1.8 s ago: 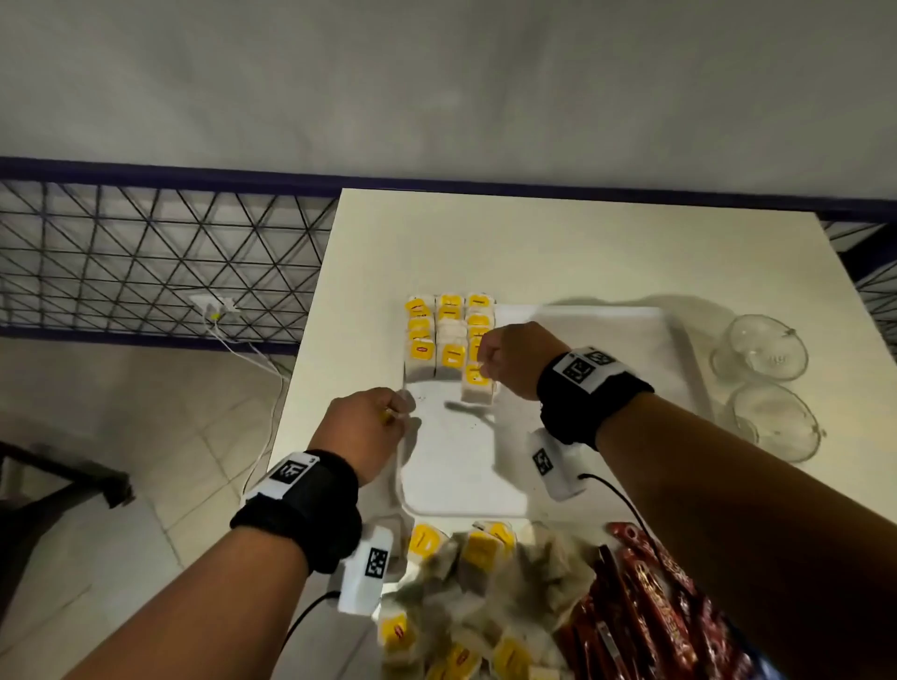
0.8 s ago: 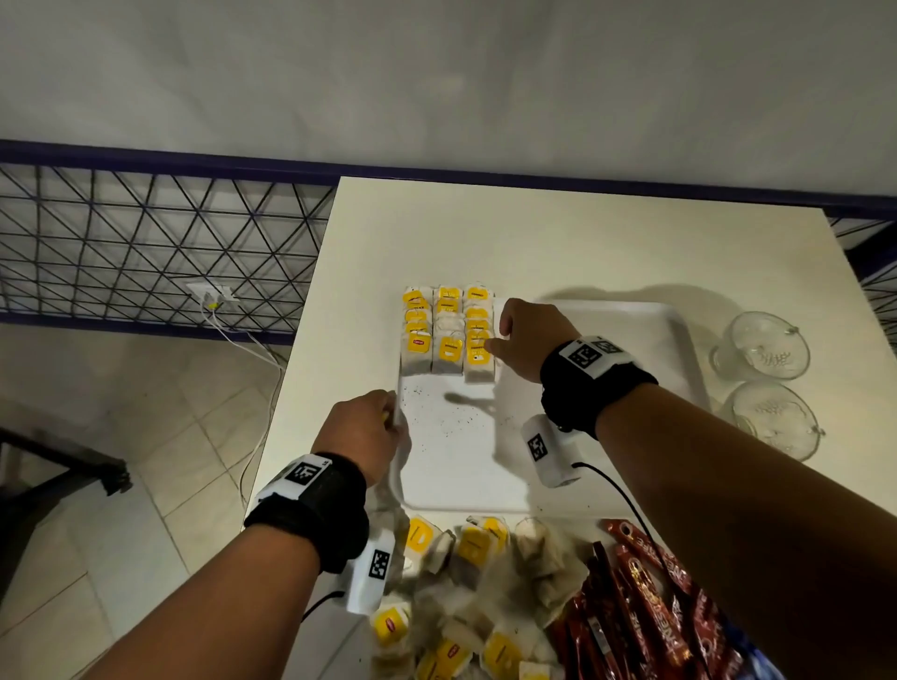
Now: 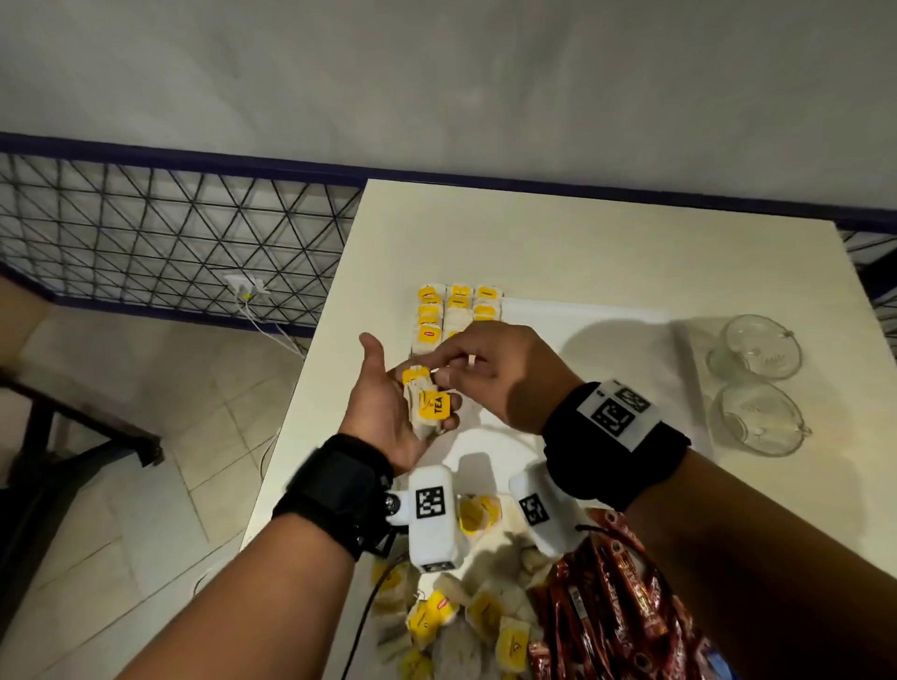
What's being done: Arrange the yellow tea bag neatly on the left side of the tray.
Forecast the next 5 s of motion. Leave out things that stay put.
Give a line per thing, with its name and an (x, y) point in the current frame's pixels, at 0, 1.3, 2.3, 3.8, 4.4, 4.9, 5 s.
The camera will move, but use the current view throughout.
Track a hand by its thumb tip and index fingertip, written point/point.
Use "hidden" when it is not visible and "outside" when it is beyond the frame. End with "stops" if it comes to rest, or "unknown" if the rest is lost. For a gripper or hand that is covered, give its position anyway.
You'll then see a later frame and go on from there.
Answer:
tea bag with yellow TEA tag: (432, 407) (463, 378) (454, 386) hidden hidden hidden hidden
plain white tea bag: hidden (421, 413) hidden (418, 426) (428, 367) (435, 367) (440, 361)
left hand: (368, 333)/(464, 350) (419, 331)/(441, 365) (412, 390)/(404, 384) (411, 351)/(455, 383) (441, 380)/(436, 388) (421, 378)/(412, 373) (405, 384)/(396, 385)
right hand: (438, 373)/(430, 364) (473, 373)/(474, 362) (458, 372)/(454, 367) (427, 407)/(417, 400) (436, 362)/(430, 357) (437, 349)/(434, 349) (440, 350)/(437, 350)

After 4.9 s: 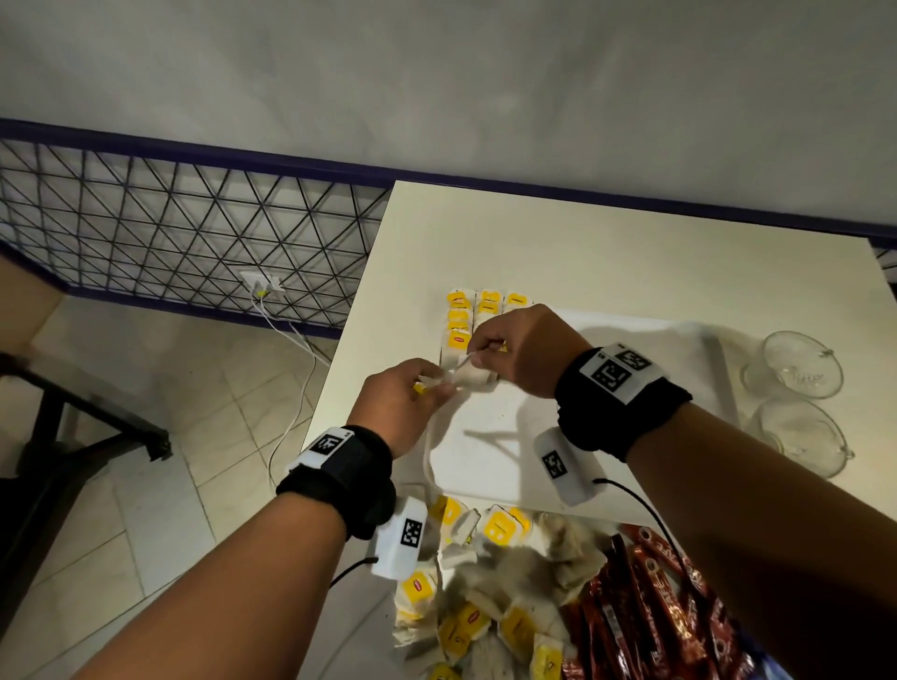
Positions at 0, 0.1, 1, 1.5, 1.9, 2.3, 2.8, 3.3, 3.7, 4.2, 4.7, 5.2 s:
plain white tea bag: (472, 374) (475, 369) (453, 371) stops
tea bag with yellow tag: hidden hidden hidden (429, 384) (480, 385) (499, 399) (526, 404) (511, 373) stops
bunch of tea bags: hidden hidden hidden hidden hidden hidden hidden hidden hidden (444, 616) (418, 596) (405, 533)
left hand: (455, 385)/(446, 380) (437, 390)/(427, 391) (434, 400)/(429, 393) (381, 323)/(461, 350) (512, 396)/(510, 385) (531, 415)/(522, 420) (438, 403)/(425, 402) (431, 413)/(422, 412) (418, 419)/(409, 412) outside/(446, 563) (420, 616)/(426, 566) (430, 532)/(420, 505)
right hand: (474, 356)/(470, 356) (476, 357)/(471, 356) (455, 363)/(461, 357) (435, 365)/(428, 358) (485, 378)/(492, 379) (508, 386)/(501, 382) (528, 395)/(524, 390) (513, 364)/(515, 359) (517, 392)/(532, 390) (560, 666)/(524, 595) (474, 628)/(470, 567) (432, 594)/(437, 494)

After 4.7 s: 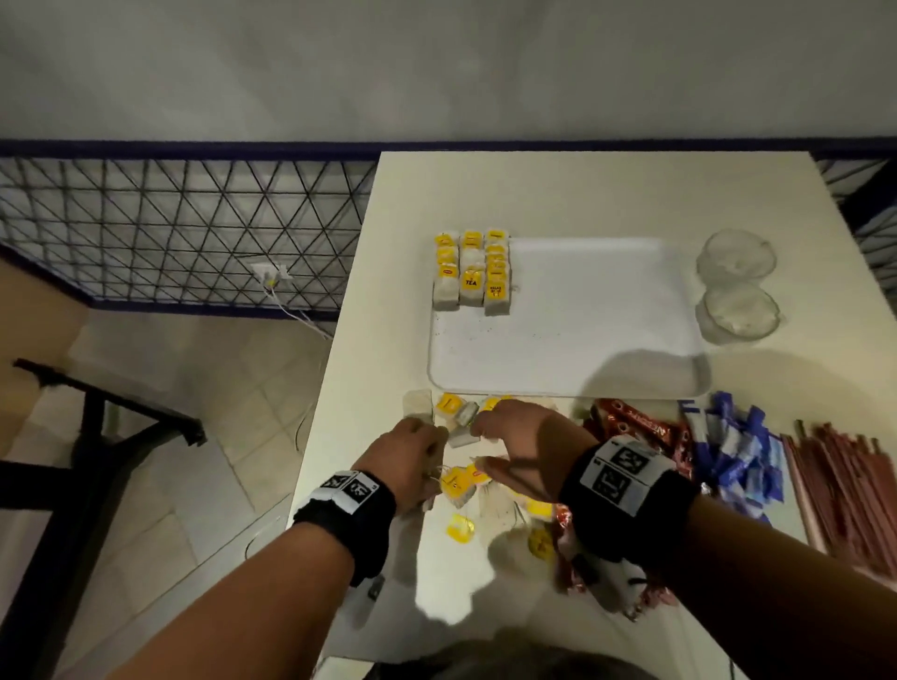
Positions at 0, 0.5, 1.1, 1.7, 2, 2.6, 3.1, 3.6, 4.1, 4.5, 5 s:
bunch of tea bags: (432, 470) (410, 381) (493, 332) (467, 332) (463, 298) (411, 305) (394, 309) (396, 303) (408, 232) (390, 266) (457, 336)
tea bag with yellow tag: hidden hidden (520, 310) (540, 282) (521, 288) (486, 276) (472, 298) (472, 297) (474, 280) stops
plain white tea bag: hidden hidden hidden hidden hidden hidden hidden hidden (426, 293) (415, 317) (492, 332)
left hand: (434, 482)/(437, 449) (430, 383)/(419, 361) (510, 295)/(505, 294) (499, 345)/(491, 326) (501, 305)/(497, 285) (454, 298)/(446, 300) (436, 310)/(427, 306) (438, 304)/(430, 299) (458, 243)/(454, 234) (439, 271)/(431, 262) (497, 351)/(484, 327)
right hand: (473, 460)/(468, 426) (433, 418)/(431, 349) (517, 341)/(530, 308) (542, 277)/(550, 272) (526, 290)/(530, 278) (487, 266)/(490, 261) (468, 290)/(467, 285) (472, 286)/(477, 277) (444, 341)/(438, 319) (474, 319)/(463, 340) (483, 242)/(472, 277)

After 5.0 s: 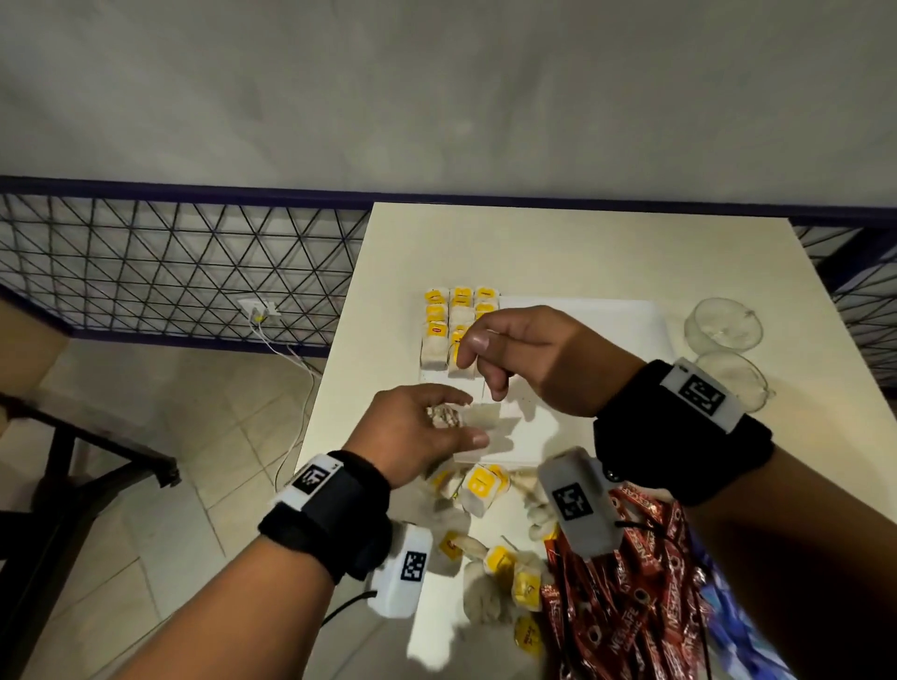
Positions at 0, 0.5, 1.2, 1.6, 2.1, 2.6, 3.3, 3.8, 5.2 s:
bunch of tea bags: (444, 416) (441, 426) (378, 385) (344, 388) (341, 390) (378, 419) (435, 404) (427, 380) (447, 370)
plain white tea bag: (481, 415) (476, 377) (451, 358) (435, 375) (434, 362) (432, 353) stops
tea bag with yellow tag: hidden hidden hidden hidden hidden hidden (455, 391) (508, 367) (540, 326)
left hand: (486, 435)/(472, 406) (472, 379)/(469, 398) (409, 383)/(403, 396) (377, 384)/(373, 397) (372, 386)/(371, 396) (382, 371)/(386, 380) (421, 332)/(453, 362) (461, 347)/(453, 356) (487, 365)/(478, 373)
right hand: (472, 335)/(461, 368) (476, 357)/(455, 323) (451, 347)/(445, 348) (432, 361)/(429, 362) (433, 344)/(437, 338) (420, 335)/(422, 336) (446, 415)/(447, 391) (489, 364)/(494, 373) (523, 320)/(519, 329)

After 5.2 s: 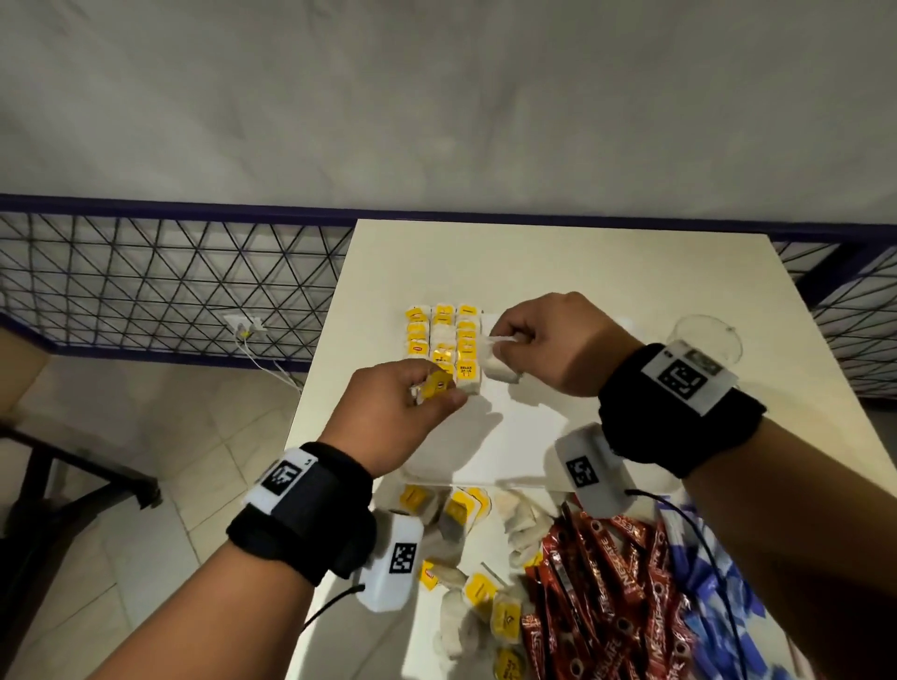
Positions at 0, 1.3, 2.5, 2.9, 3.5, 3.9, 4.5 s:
bunch of tea bags: (419, 394) (379, 421) (350, 409) (373, 431) (374, 420) (372, 395) (337, 426)
tea bag with yellow tag: (498, 358) (482, 386) (441, 369) stops
plain white tea bag: hidden hidden hidden (387, 410) (415, 403) (405, 379) (439, 392)
left hand: (460, 388)/(451, 396) (416, 434)/(399, 426) (393, 401)/(380, 409) (341, 375)/(390, 389) (360, 356)/(384, 381) (418, 388)/(404, 397) (378, 415)/(368, 421)
right hand: (496, 342)/(492, 352) (485, 374)/(484, 375) (468, 366)/(480, 355) (405, 413)/(401, 414) (419, 376)/(412, 385) (409, 382)/(403, 369) (439, 380)/(437, 379)

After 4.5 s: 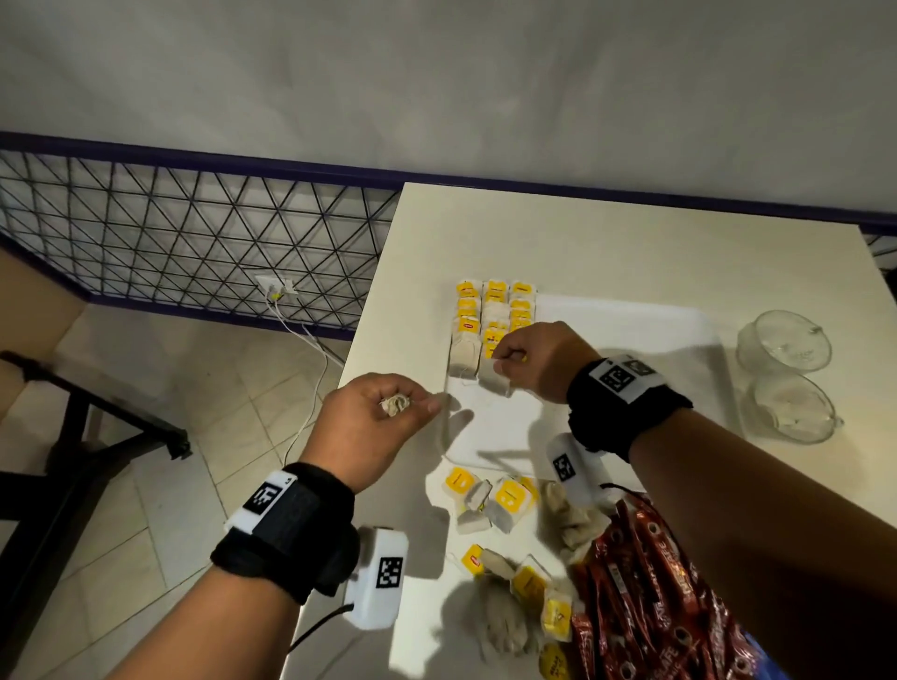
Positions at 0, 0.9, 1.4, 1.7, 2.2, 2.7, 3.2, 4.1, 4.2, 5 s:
bunch of tea bags: (397, 405) (400, 414) (414, 407) (417, 415) (437, 407) (432, 419) (444, 407) hidden hidden hidden
plain white tea bag: hidden hidden hidden hidden (443, 403) (477, 391) (484, 404) (476, 389) (467, 391) (456, 370)
left hand: (440, 397)/(429, 402) (438, 409)/(432, 409) (453, 404)/(446, 404) (396, 361)/(440, 380) (393, 360)/(462, 365) (437, 366)/(449, 375) (494, 411)/(479, 397) (452, 403)/(428, 420) (450, 407)/(435, 415) (444, 404)/(441, 409)
right hand: (497, 362)/(494, 361) (498, 348)/(505, 345) (489, 372)/(485, 355) (470, 341)/(466, 332) (448, 421)/(449, 404) (483, 388)/(473, 380) (493, 379)/(493, 386) (471, 381)/(470, 380) (462, 379)/(462, 379) (466, 373)/(460, 365)

